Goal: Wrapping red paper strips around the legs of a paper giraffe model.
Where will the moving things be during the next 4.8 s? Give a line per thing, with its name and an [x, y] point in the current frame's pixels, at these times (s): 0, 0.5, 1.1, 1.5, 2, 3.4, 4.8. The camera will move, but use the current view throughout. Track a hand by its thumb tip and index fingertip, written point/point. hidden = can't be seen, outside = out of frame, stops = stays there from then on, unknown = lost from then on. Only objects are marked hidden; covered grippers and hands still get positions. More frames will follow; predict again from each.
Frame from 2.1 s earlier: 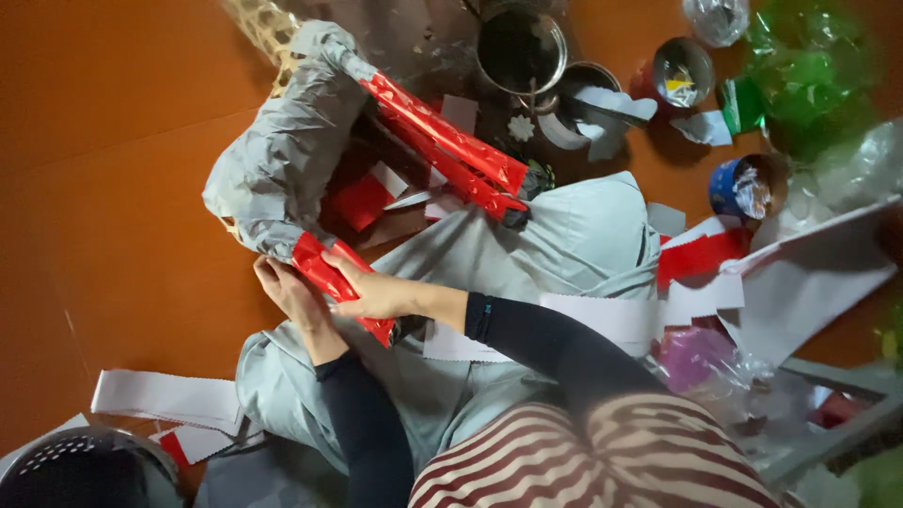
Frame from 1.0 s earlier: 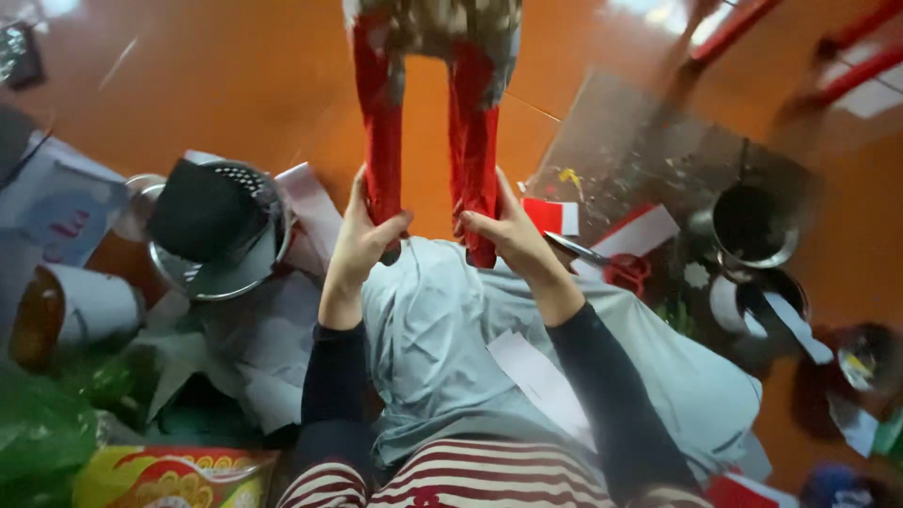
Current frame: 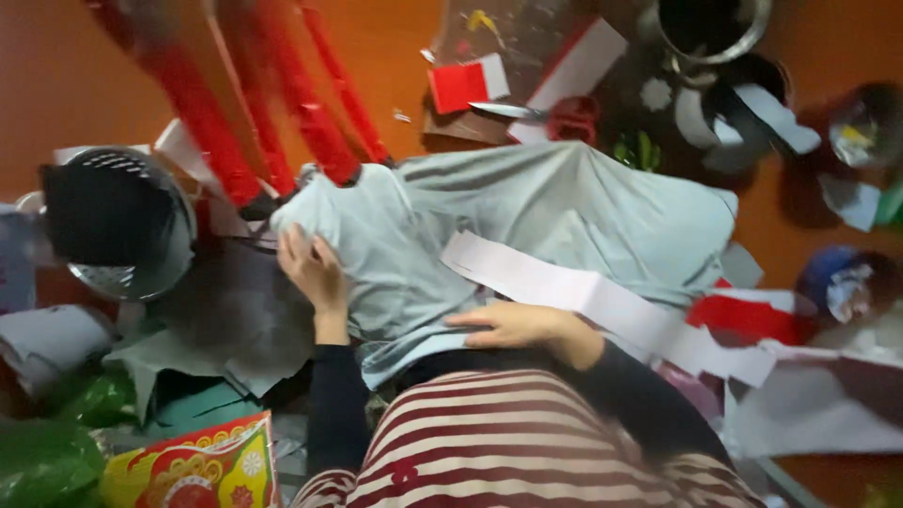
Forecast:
red paper strip with white back: [741, 317] [741, 317] [560, 299] [577, 243] [449, 42] [460, 186] [460, 147]
glossy red paper strip: hidden hidden hidden hidden [457, 248] [405, 312] [419, 298]
long white paper strip: [586, 294] [554, 302] stops
left hand: [314, 238]/[293, 222] [508, 260]/[517, 238] [540, 270]/[539, 262] [492, 233]/[494, 223] [402, 139]/[420, 131] [452, 182]/[451, 171] [449, 141]/[455, 147]
right hand: [468, 346]/[445, 324] [561, 296]/[569, 268] [554, 296]/[554, 276] [700, 231]/[687, 200] [751, 44]/[742, 4] [453, 168]/[460, 162] [493, 94]/[481, 90]

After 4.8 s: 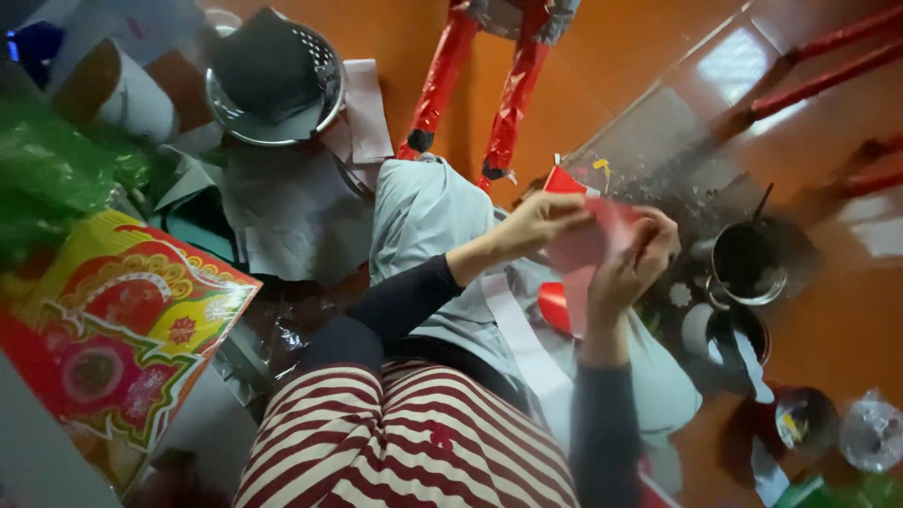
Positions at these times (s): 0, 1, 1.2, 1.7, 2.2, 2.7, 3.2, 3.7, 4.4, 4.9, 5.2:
red paper strip with white back: [590, 237] [620, 233] [581, 228] [581, 225] [569, 218] [555, 231] [547, 238] [542, 236] [550, 221] [559, 219] [597, 230]
glossy red paper strip: [557, 306] [638, 316] [616, 329] [627, 351] [584, 433] stops
red-handled scissors: [690, 286] [690, 286] [690, 286] [690, 286] [690, 286] [667, 311] [692, 355] outside outside stops
small red and white paper piece: [567, 181] [567, 181] [567, 181] [567, 181] [567, 181] [567, 181] [567, 181] [567, 181] [587, 238] [682, 265] [674, 334]
left hand: [589, 227]/[584, 234] [608, 255]/[637, 214] [567, 251]/[571, 248] [571, 243]/[574, 243] [564, 234]/[566, 233] [553, 237]/[560, 231] [539, 245]/[531, 244] [537, 243]/[539, 236] [545, 232]/[558, 227] [550, 232]/[560, 227] [577, 246]/[594, 227]
right hand: [643, 224]/[636, 215] [634, 253]/[650, 220] [640, 279]/[659, 254] [630, 420]/[623, 416] outside [610, 299]/[621, 286] [654, 301]/[657, 303] outside [570, 239]/[610, 216] [673, 310]/[680, 295] [592, 282]/[606, 260]

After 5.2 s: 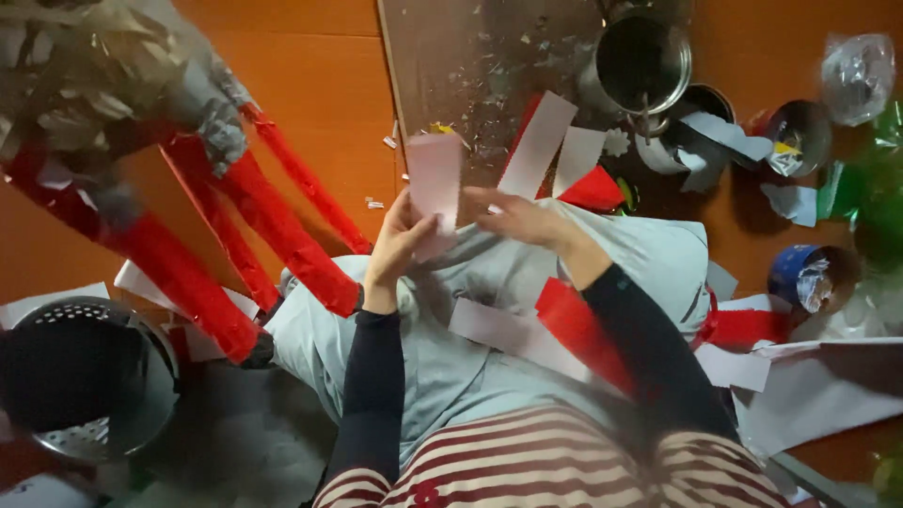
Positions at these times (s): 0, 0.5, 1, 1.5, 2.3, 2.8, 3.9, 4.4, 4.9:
red paper strip with white back: [435, 186] [461, 156] [452, 151] [446, 153] [440, 155] [442, 173] [449, 166] [448, 162] [431, 177]
thin glue brush: hidden [659, 135] [639, 141] [569, 166] [450, 130] [472, 250] [446, 94] [554, 87] [524, 64]
left hand: [436, 216]/[432, 185] [445, 225]/[441, 210] [440, 217]/[432, 210] [434, 210]/[432, 206] [444, 231]/[445, 228] [437, 222]/[447, 218] [442, 230]/[451, 230] [443, 228]/[448, 229] [416, 203]/[429, 197]
right hand: [477, 224]/[469, 194] [560, 103]/[574, 66] [643, 175]/[644, 156] [585, 159]/[573, 158] [489, 179]/[477, 149] [520, 296]/[502, 272] [467, 135]/[457, 113] [548, 106]/[546, 90] [497, 116]/[466, 156]

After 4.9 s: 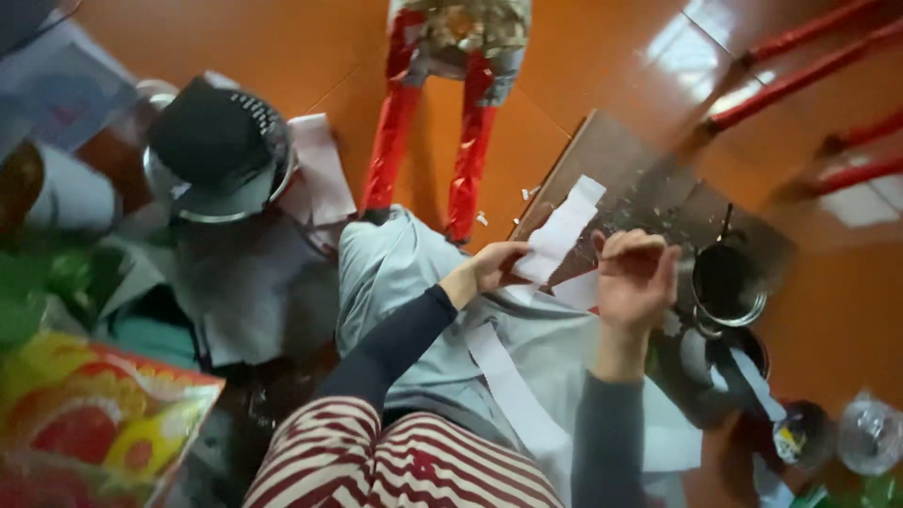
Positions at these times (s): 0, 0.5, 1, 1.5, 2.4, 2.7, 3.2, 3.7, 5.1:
red paper strip with white back: [556, 240] [547, 250] [541, 247] [540, 191] [409, 251] [436, 209] [455, 57] [479, 33] [498, 37]
thin glue brush: [695, 232] [692, 196] stops
left hand: [528, 246]/[539, 251] [535, 231]/[552, 234] [524, 228]/[536, 230] [532, 215]/[539, 176] [329, 224]/[332, 218] [372, 210]/[370, 200] [383, 85]/[385, 84] [384, 31]/[383, 39] [452, 24]/[459, 13]
right hand: [685, 245]/[637, 249] [661, 310]/[619, 307] [643, 276]/[605, 270] [560, 258]/[558, 233] [502, 283]/[504, 282] [497, 191]/[497, 188] [527, 13]/[521, 14] [559, 15]/[553, 8] [543, 25]/[535, 21]

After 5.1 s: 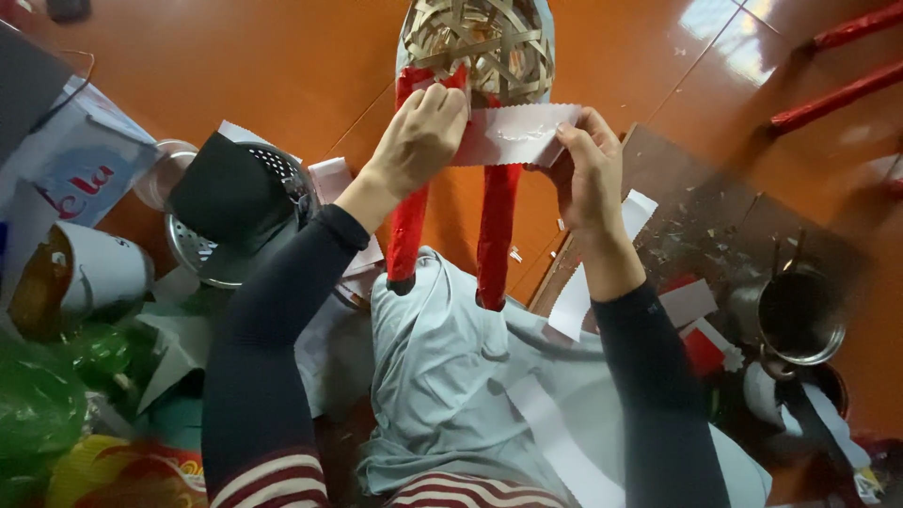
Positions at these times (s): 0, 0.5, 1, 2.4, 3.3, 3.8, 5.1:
paper giraffe model with red legs: [477, 54] [477, 54] [482, 50] [498, 54] [490, 51] [493, 54] [469, 64]
red paper strip with white back: [508, 135] [507, 131] [418, 76] [420, 95] [401, 93] [411, 97] [420, 185]
left hand: [449, 118]/[456, 106] [455, 123]/[452, 120] [455, 136]/[447, 91] [395, 44]/[402, 44] [365, 67]/[381, 16] [416, 189]/[384, 144] [505, 211]/[518, 204]
right hand: [565, 126]/[554, 120] [554, 118]/[546, 115] [436, 41]/[429, 55] [459, 108]/[447, 86] [448, 122]/[444, 77] [453, 115]/[452, 67] [566, 229]/[526, 236]

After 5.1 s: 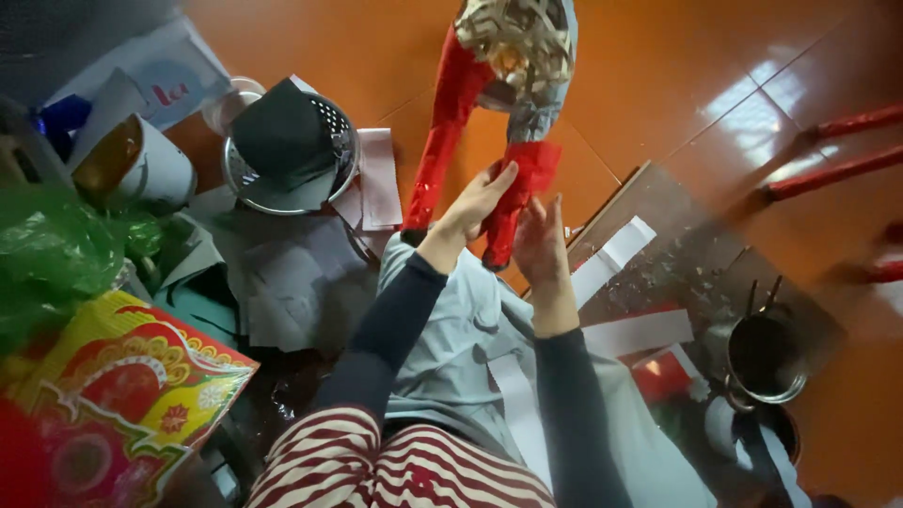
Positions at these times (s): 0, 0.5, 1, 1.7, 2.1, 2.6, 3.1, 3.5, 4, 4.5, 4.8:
paper giraffe model with red legs: [515, 56] [523, 73] [505, 69] [500, 92] [509, 95] [502, 69] [502, 80] [507, 79] [504, 81] [477, 112] [481, 119]
left hand: [512, 164]/[524, 166] [484, 162]/[538, 187] [513, 200]/[494, 163] [481, 216]/[481, 198] [486, 226]/[486, 199] [501, 139]/[500, 104] [498, 128]/[495, 86] [519, 135]/[509, 81] [514, 138]/[522, 126] [520, 126]/[519, 105] [505, 113]/[508, 98]
right hand: [559, 198]/[524, 197] [576, 182]/[586, 175] [583, 201]/[581, 207] [498, 147]/[496, 147] [504, 152]/[504, 141] [514, 144]/[507, 131] [538, 156]/[500, 142] [542, 157]/[503, 153] [540, 156]/[496, 157] [533, 143]/[532, 126] [514, 133]/[541, 117]

